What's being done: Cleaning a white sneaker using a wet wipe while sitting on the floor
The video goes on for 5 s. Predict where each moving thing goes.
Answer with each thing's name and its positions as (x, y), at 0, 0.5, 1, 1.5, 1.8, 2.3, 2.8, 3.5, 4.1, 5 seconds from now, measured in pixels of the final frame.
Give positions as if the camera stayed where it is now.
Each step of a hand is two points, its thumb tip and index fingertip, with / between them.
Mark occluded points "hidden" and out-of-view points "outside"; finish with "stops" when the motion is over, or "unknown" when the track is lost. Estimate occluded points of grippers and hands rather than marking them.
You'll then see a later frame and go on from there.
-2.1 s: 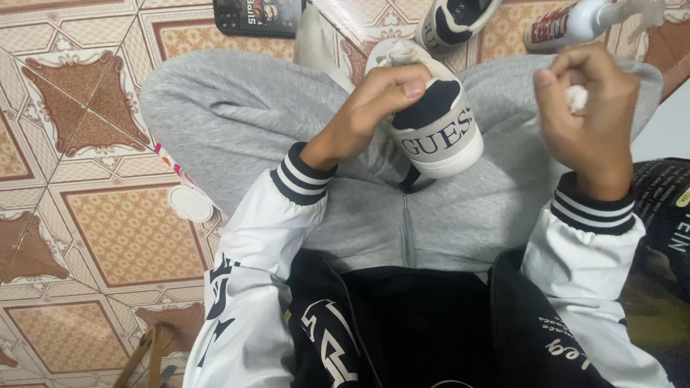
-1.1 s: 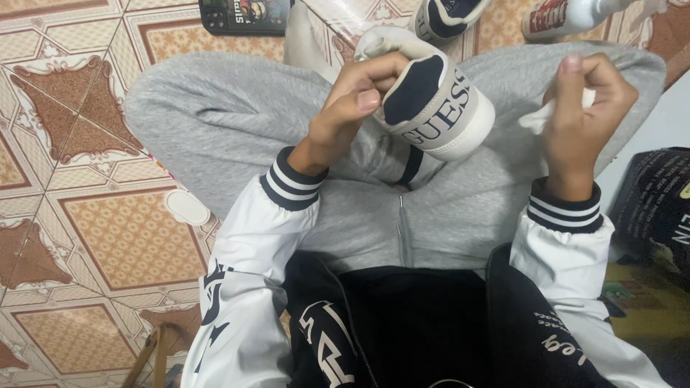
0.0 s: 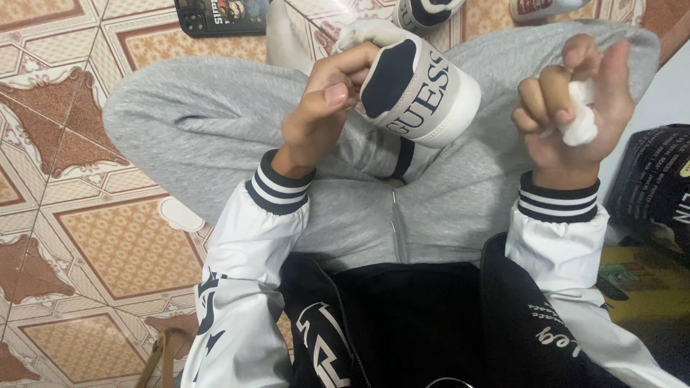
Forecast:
white GUESS sneaker with navy heel: (412, 84) (412, 84) (413, 82) (418, 89) (419, 90) (414, 89) (400, 69) (434, 35) (442, 38) (418, 68)
crumpled white wet wipe: (580, 116) (589, 164) (565, 177) (574, 167) (566, 165) (523, 87) (464, 126) (429, 62) (417, 85) (474, 107)
left hand: (348, 91)/(399, 81) (347, 92)/(392, 88) (345, 92)/(391, 88) (365, 97)/(408, 98) (367, 104)/(404, 103) (373, 106)/(416, 100) (371, 110)/(435, 86) (352, 56)/(441, 18) (350, 50)/(442, 20) (398, 118)/(472, 80)
right hand: (625, 48)/(571, 64) (612, 111)/(584, 127) (547, 130)/(537, 46) (608, 115)/(568, 69) (592, 110)/(549, 74) (493, 80)/(506, 60) (439, 95)/(427, 84) (452, 75)/(423, 74) (425, 103)/(409, 99) (464, 89)/(451, 85)

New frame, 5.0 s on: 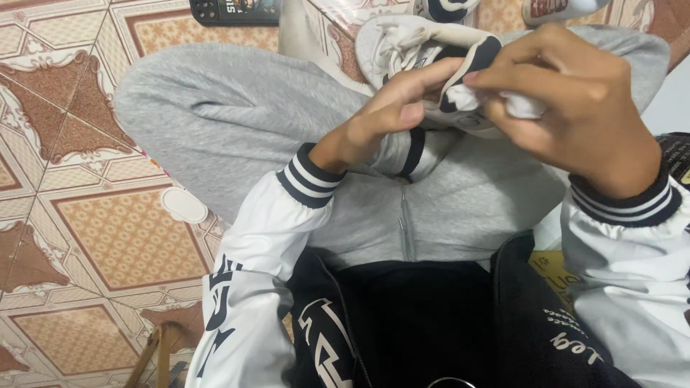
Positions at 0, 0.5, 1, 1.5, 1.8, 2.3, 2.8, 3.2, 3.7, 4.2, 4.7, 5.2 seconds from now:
white GUESS sneaker with navy heel: (442, 59) (456, 82) (454, 78) (460, 64) (467, 61) (461, 51) (438, 46) (437, 39) (432, 36) (422, 41) (420, 25) (418, 30)
crumpled white wet wipe: (491, 102) (525, 54) (520, 96) (445, 103) (442, 101) (565, 85) (484, 36) (453, 62) (430, 77) (484, 56) (426, 45) (419, 76)
left hand: (422, 108)/(493, 74) (436, 129)/(495, 93) (431, 128)/(487, 100) (406, 107)/(480, 69) (388, 92)/(463, 53) (371, 75)/(435, 26) (330, 71)/(411, 7) (316, 67)/outside (295, 66)/outside (321, 91)/outside (305, 87)/outside (298, 82)/outside
right hand: (481, 84)/(469, 79) (488, 47)/(486, 43) (488, 85)/(480, 75) (462, 116)/(438, 111) (444, 99)/(444, 115) (563, 45)/(549, 38) (488, 87)/(467, 51) (460, 92)/(440, 74) (435, 111)/(433, 89) (500, 44)/(427, 9) (444, 82)/(413, 67) (448, 108)/(426, 89)

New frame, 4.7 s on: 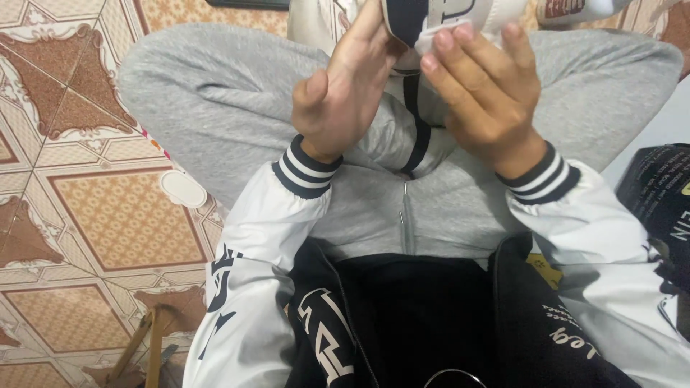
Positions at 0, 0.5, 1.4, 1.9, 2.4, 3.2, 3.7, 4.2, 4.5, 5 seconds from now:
white GUESS sneaker with navy heel: (437, 17) (433, 23) (461, 34) (438, 29) (457, 70) (464, 82) (469, 83) (468, 88) (466, 83) (455, 81)
crumpled white wet wipe: (440, 39) (430, 70) (456, 67) (454, 34) (598, 52) (500, 149) (417, 130) (543, 121) (518, 91) (499, 160)
left hand: (316, 73)/outside (308, 68)/outside (350, 87)/outside (359, 101)/outside (383, 113)/(447, 42) (398, 124)/(434, 93) (391, 126)/(432, 90) (386, 122)/(429, 79) (378, 120)/(433, 66) (372, 122)/(439, 59)
right hand: (456, 78)/(425, 61) (457, 105)/(436, 84) (480, 115)/(460, 83) (463, 100)/(442, 50) (588, 36)/(581, 23) (481, 125)/(465, 94) (422, 169)/(405, 152) (548, 123)/(526, 97) (503, 80)/(478, 56) (484, 142)/(476, 97)

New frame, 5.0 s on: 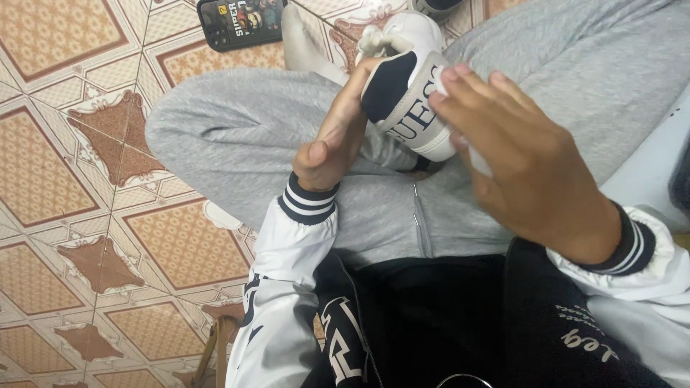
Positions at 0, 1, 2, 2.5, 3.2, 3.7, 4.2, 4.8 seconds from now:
white GUESS sneaker with navy heel: (410, 88) (412, 31) (405, 0) (386, 24) (380, 11) (339, 0) (324, 4) outside
crumpled white wet wipe: (474, 156) (496, 55) (411, 41) (408, 43) (405, 47) (370, 31) outside (372, 17)
left hand: (328, 145)/(399, 66) (284, 102)/(368, 3) (264, 30)/outside (263, 44)/outside (236, 20)/outside (290, 5)/outside outside (210, 2)/outside
right hand: (459, 139)/(437, 98) (512, 47)/(473, 4) (437, 72)/(403, 58) unknown

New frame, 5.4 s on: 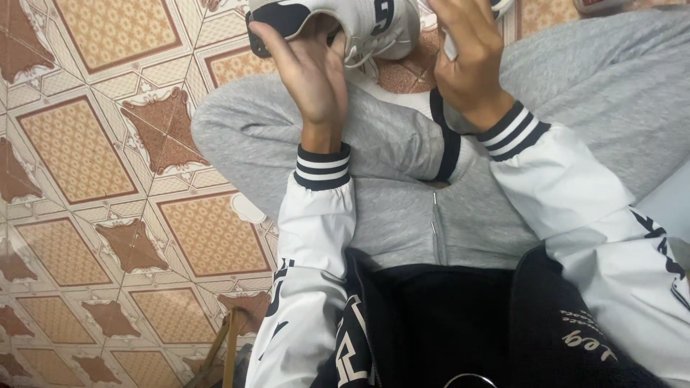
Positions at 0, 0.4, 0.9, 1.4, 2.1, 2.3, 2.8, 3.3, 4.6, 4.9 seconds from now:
white GUESS sneaker with navy heel: (347, 17) (339, 22) (341, 13) (335, 24) (345, 17) (346, 19) (340, 24) (340, 20) (327, 24) (326, 27)
crumpled white wet wipe: (447, 43) (399, 33) (420, 18) (331, 19) (419, 46) (419, 24) (411, 33) (394, 61) (352, 65) (361, 49)
left hand: (254, 29)/outside (251, 32)/outside (270, 38)/outside (291, 56)/(330, 4) (277, 61)/(314, 3) (288, 61)/(330, 5) (289, 70)/(326, 7) (294, 72)/(332, 9) (288, 69)/(319, 15) (282, 73)/(318, 10)
right hand: (447, 22)/outside (420, 51)/(394, 37) (413, 7)/(401, 3) (336, 52)/(326, 17) (401, 42)/(397, 13) (409, 3)/outside (403, 20)/(384, 4) (383, 34)/(368, 1) (307, 54)/(317, 3) (364, 49)/(345, 19)

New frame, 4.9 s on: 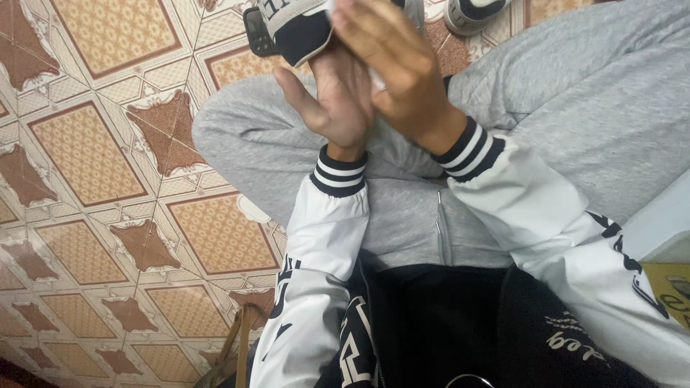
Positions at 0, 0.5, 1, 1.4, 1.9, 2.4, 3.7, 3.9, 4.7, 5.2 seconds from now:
white GUESS sneaker with navy heel: (321, 24) (334, 13) (319, 17) (327, 20) (325, 21) (321, 22) (327, 16) (315, 12) (340, 4) (337, 9)
crumpled white wet wipe: (356, 48) (426, 47) (374, 8) (422, 60) (418, 61) (411, 51) (416, 40) (397, 37) (332, 21) (385, 39)
left hand: (277, 75)/(312, 6) (265, 70)/(311, 1) (276, 66)/outside (266, 71)/(307, 1) (267, 70)/(316, 10) (267, 69)/(309, 9) (267, 74)/(304, 8) (274, 80)/(311, 12) (283, 85)/(321, 23) (279, 77)/(310, 12)
right hand: (359, 48)/(338, 17) (418, 31)/(410, 1) outside/(377, 17) (421, 63)/(408, 11) (417, 85)/(410, 21) (403, 42)/(403, 12) (412, 32)/outside (388, 18)/outside (347, 68)/(327, 45) (384, 39)/(356, 22)

